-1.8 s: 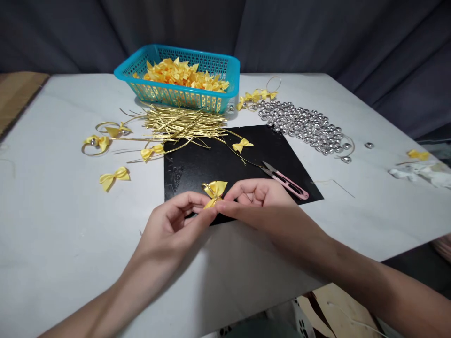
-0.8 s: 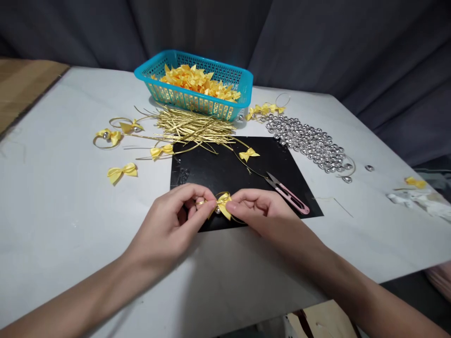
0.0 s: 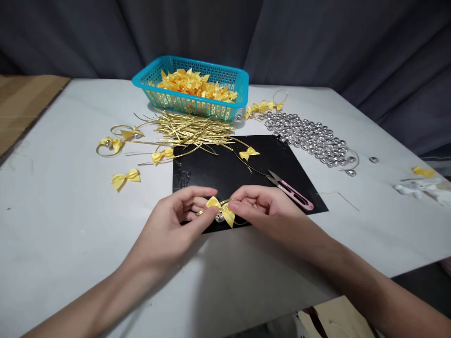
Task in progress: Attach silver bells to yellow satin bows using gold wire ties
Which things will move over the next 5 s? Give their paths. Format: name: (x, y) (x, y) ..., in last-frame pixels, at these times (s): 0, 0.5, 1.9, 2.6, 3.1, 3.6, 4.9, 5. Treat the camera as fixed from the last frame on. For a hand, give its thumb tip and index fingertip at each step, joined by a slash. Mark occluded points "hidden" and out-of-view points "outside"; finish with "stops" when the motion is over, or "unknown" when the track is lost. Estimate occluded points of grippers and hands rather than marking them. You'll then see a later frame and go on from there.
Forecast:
yellow satin bow with silver bell and gold wire tie: (221, 210) (226, 211) (224, 208) (226, 210) (229, 211) (226, 206) (230, 209) (229, 210)
left hand: (223, 205)/(218, 198) (224, 210)/(222, 217) (219, 210)/(218, 207) (222, 207)/(224, 208) (226, 212)/(223, 217) (230, 204)/(217, 218) (230, 212)/(228, 221) (228, 209)/(228, 226)
right hand: (222, 202)/(231, 214) (254, 190)/(232, 188) (239, 217)/(231, 225) (244, 216)/(235, 226) (247, 211)/(242, 219) (245, 204)/(245, 215) (230, 217)/(239, 230) (231, 219)/(239, 229)

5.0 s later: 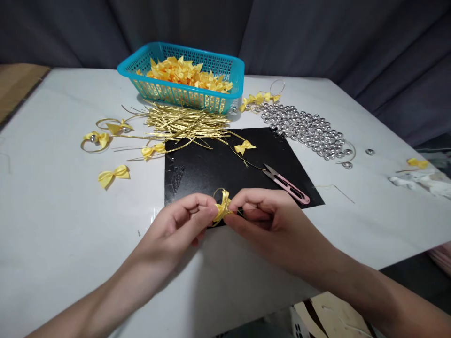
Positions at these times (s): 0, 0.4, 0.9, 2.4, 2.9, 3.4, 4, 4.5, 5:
yellow satin bow with silver bell and gold wire tie: (222, 207) (225, 201) (227, 200) (222, 210) (224, 201) (222, 200) (222, 198) (224, 195) (220, 202)
left hand: (221, 205)/(220, 223) (224, 206)/(218, 205) (228, 208)/(225, 211) (225, 214)/(220, 225) (227, 210)/(220, 223) (220, 201)/(223, 219) (220, 203)/(221, 212) (222, 208)/(218, 211) (229, 214)/(231, 208)
right hand: (225, 215)/(233, 226) (227, 212)/(235, 222) (231, 213)/(234, 224) (226, 215)/(232, 225) (228, 211)/(233, 222) (231, 206)/(234, 213) (229, 204)/(236, 208) (227, 209)/(225, 214) (231, 205)/(229, 222)

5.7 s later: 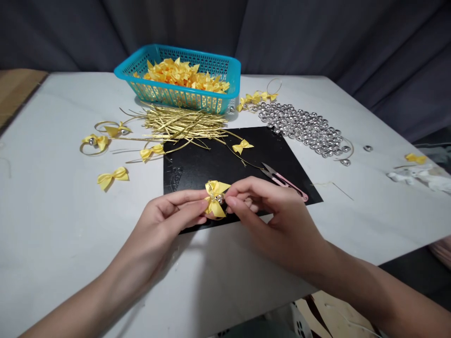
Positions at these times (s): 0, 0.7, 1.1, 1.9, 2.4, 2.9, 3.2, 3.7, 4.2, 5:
yellow satin bow with silver bell and gold wire tie: (216, 199) (223, 205) (221, 204) (219, 201) (217, 203) (214, 207) (213, 205) (216, 207) stops
left hand: (215, 199)/(214, 198) (217, 207)/(215, 209) (217, 204)/(215, 208) (226, 212)/(209, 207) (219, 210)/(202, 209) (213, 206)/(193, 207) (209, 203)/(191, 208) (210, 208)/(191, 207) (210, 207)/(190, 210) (215, 206)/(198, 209)
right hand: (231, 200)/(226, 206) (237, 196)/(235, 207) (226, 204)/(228, 210) (218, 211)/(225, 216) (221, 216)/(217, 218) (239, 201)/(219, 205) (232, 208)/(228, 220) (236, 212)/(232, 223) (235, 208)/(230, 221) (233, 213)/(232, 221)

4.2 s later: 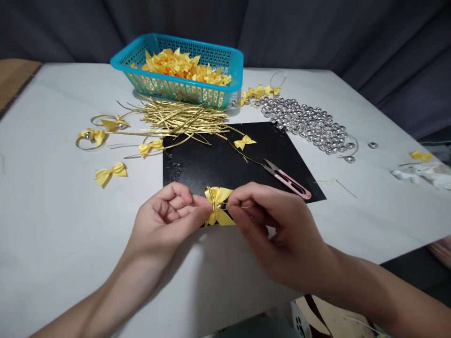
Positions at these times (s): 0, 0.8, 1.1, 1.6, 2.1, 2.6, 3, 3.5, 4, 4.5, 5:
left hand: (211, 205)/(190, 208) (216, 203)/(198, 207) (212, 200)/(194, 206) (213, 206)/(195, 207) (216, 203)/(202, 204) (213, 201)/(208, 207) (225, 208)/(216, 203) (213, 201)/(210, 212) (211, 202)/(211, 215) (214, 204)/(211, 216) (222, 219)/(212, 221)
right hand: (237, 206)/(232, 220) (235, 211)/(233, 219) (239, 211)/(234, 218) (236, 215)/(234, 221) (237, 211)/(231, 221) (239, 210)/(233, 217) (236, 205)/(232, 215) (235, 204)/(234, 214) (225, 208)/(230, 219) (239, 181)/(243, 193) (221, 201)/(223, 215)

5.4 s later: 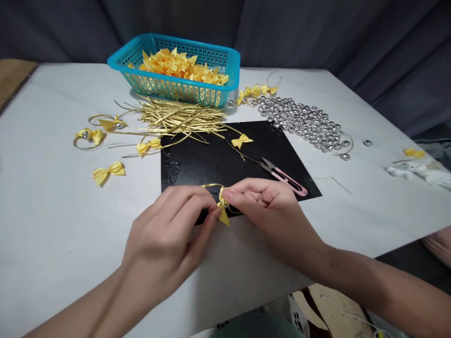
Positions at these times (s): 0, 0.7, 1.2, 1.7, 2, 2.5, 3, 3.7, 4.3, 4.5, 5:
yellow satin bow with silver bell and gold wire tie: (222, 205) (224, 203) (221, 207) (221, 207) (219, 207) (219, 202) (220, 206) (220, 205) (219, 207) (218, 207) (215, 196)
left hand: (208, 216)/(219, 213) (218, 209)/(217, 213) (213, 211)/(217, 215) (215, 216)/(218, 216) (215, 211)/(215, 218) (211, 213)/(216, 212) (213, 212)/(215, 217) (222, 209)/(221, 204) (219, 211)/(218, 213) (217, 211)/(216, 214) (212, 198)/(213, 204)
right hand: (221, 190)/(224, 205) (222, 186)/(230, 203) (219, 193)/(228, 210) (220, 195)/(227, 210) (217, 196)/(224, 211) (218, 194)/(225, 212) (218, 191)/(226, 209) (216, 195)/(226, 208) (216, 196)/(224, 211) (216, 193)/(223, 207) (235, 192)/(224, 182)

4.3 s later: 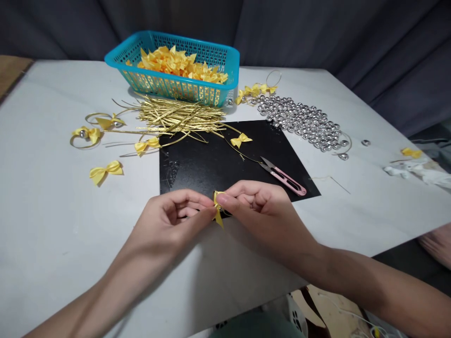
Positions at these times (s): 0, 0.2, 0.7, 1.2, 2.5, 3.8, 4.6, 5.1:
yellow satin bow with silver bell and gold wire tie: (218, 207) (217, 206) (214, 195) (212, 194) (212, 194) (211, 196) (212, 190) (210, 188)
left hand: (218, 210)/(217, 212) (215, 210)/(215, 214) (211, 197)/(212, 204) (209, 196)/(208, 202) (211, 194)/(213, 208) (213, 196)/(216, 209) (213, 198)/(212, 205) (216, 198)/(214, 204)
right hand: (215, 195)/(223, 210) (215, 192)/(221, 206) (234, 191)/(222, 181) (232, 191)/(227, 199) (225, 203)/(219, 210) (221, 200)/(221, 209) (220, 194)/(218, 203) (217, 190)/(219, 200)

